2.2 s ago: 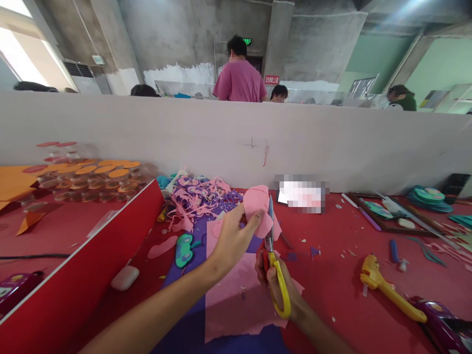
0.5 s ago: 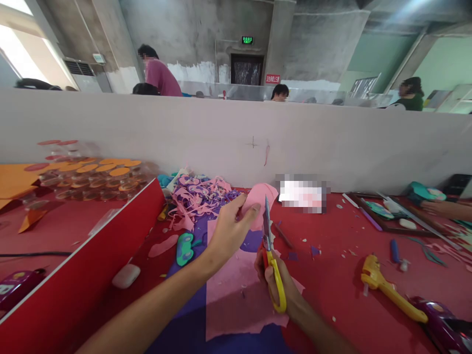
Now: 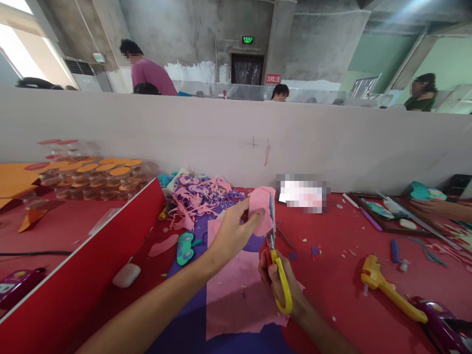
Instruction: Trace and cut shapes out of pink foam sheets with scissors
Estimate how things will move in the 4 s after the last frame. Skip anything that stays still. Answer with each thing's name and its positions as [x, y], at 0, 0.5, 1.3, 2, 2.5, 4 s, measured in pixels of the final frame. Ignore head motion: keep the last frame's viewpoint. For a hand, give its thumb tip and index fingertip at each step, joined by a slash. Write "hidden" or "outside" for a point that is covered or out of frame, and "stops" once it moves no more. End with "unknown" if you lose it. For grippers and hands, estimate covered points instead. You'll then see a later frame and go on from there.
small rounded pink foam shape: [260, 208] [265, 213] [267, 215] [264, 213] [261, 212] [262, 218]

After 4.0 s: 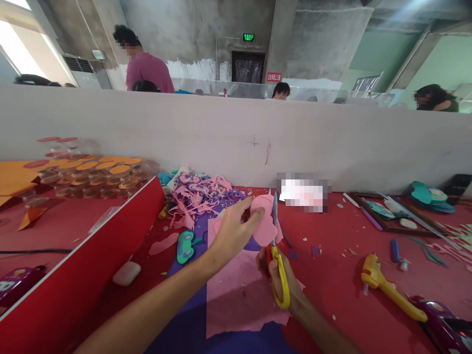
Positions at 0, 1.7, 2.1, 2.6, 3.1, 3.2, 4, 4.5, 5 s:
small rounded pink foam shape: [263, 217] [261, 214] [257, 208] [255, 203] [256, 206] [256, 206] [258, 211] [256, 209] [251, 205]
left hand: [261, 209]/[250, 220] [260, 208]/[246, 218] [256, 203]/[243, 214] [253, 200]/[243, 212] [255, 203]/[247, 214] [255, 203]/[246, 214] [259, 207]/[253, 218] [258, 206]/[256, 212] [252, 200]/[251, 198]

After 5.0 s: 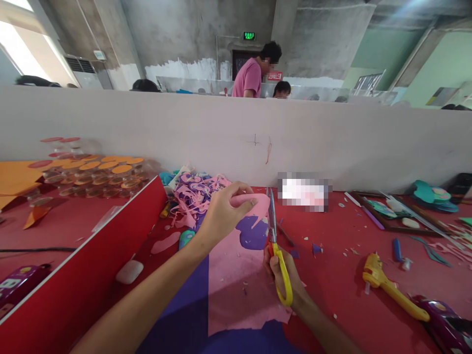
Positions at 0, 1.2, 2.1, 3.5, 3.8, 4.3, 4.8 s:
scissors with yellow and red handles: [274, 244] [272, 241] [270, 242] [269, 242] [269, 242] [270, 241] [276, 231]
small rounded pink foam shape: [252, 204] [243, 193] [245, 191] [230, 224] [230, 223] [230, 227] [231, 219]
left hand: [253, 199]/[252, 197] [247, 195]/[238, 170] [248, 192]/[251, 195] [218, 234]/[229, 216] [222, 231]/[225, 214] [226, 227]/[226, 222] [225, 219]/[223, 217]
right hand: [271, 254]/[268, 263] [267, 250]/[271, 270] [265, 253]/[270, 270] [259, 252]/[268, 266] [260, 252]/[269, 266] [262, 251]/[269, 265] [268, 239]/[273, 246]

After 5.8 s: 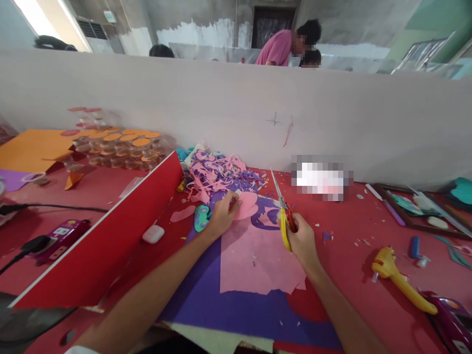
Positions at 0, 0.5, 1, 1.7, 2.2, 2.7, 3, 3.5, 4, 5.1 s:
scissors with yellow and red handles: [285, 210] [287, 212] [293, 217] [291, 217] [289, 217] [284, 215] [310, 226] [334, 237] stops
small rounded pink foam shape: [246, 205] [243, 206] [247, 215] [243, 211] [246, 209] [244, 210] [246, 210] [248, 209] [249, 211] [286, 213]
curved pink foam offcut: [276, 213] [276, 213] [276, 213] [276, 213] [276, 213] [276, 213] [276, 213] [280, 217] [343, 224] [359, 234]
left hand: [240, 201]/[238, 204] [243, 205]/[244, 205] [254, 221]/[255, 222] [250, 216]/[250, 218] [245, 215]/[247, 208] [243, 215]/[238, 209] [245, 216]/[245, 206] [247, 212]/[248, 197] [247, 211]/[249, 206] [224, 204]/[224, 200]
right hand: [281, 219]/[284, 222] [279, 220]/[280, 219] [279, 221]/[284, 233] [283, 220]/[280, 231] [280, 221]/[280, 232] [282, 222]/[289, 227] [317, 239]/[323, 242] [297, 230]/[288, 217] [362, 239]/[343, 224] [294, 214]/[293, 221]

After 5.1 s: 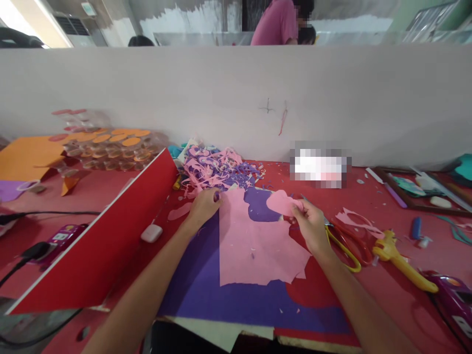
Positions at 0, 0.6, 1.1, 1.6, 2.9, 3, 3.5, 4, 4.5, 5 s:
small rounded pink foam shape: [283, 204] [283, 202] [287, 200] [296, 196] [260, 258] [260, 258] [271, 269] [270, 267] [271, 212] [272, 208]
large pink foam sheet: [253, 246] [251, 245] [186, 249] [190, 253] stops
left hand: [221, 199]/[221, 195] [228, 210]/[227, 203] [178, 204]/[175, 207] [238, 233]/[247, 225] [250, 221]/[258, 206] [255, 219]/[262, 205] [274, 228]/[286, 217] [253, 186]/[260, 184] [271, 208]/[276, 207] [266, 198]/[268, 201]
right hand: [291, 204]/[290, 211] [292, 203]/[291, 211] [297, 201]/[297, 210] [304, 199]/[305, 209] [262, 244]/[274, 246] [261, 243]/[273, 246] [267, 251]/[277, 251] [266, 251]/[279, 251] [276, 210]/[280, 218] [279, 208]/[288, 220]

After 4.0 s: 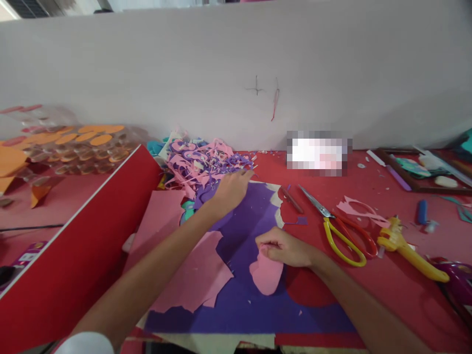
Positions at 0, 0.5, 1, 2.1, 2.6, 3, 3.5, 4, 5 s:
small rounded pink foam shape: [266, 271] [265, 209] [266, 205] [254, 197] [256, 196] [256, 197] [259, 194] [258, 194] [249, 194]
thin reddish tracing pen: [292, 200] [292, 200] [292, 200] [291, 198] [294, 196] [298, 180] [273, 170] [272, 170] [261, 180]
left hand: [245, 180]/[252, 178] [265, 206]/[271, 203] [259, 194]/[262, 197] [249, 193]/[252, 192] [250, 192]/[255, 189] [251, 193]/[257, 183] [251, 191]/[254, 181] [248, 191]/[255, 185] [255, 206]/[262, 195]
right hand: [262, 253]/[276, 252] [270, 207]/[276, 215] [274, 205]/[285, 216] [295, 203]/[292, 196] [301, 197]/[290, 190] [298, 180]/[295, 177] [273, 165]/[272, 167] [273, 168]/[271, 169] [258, 181]/[257, 180]

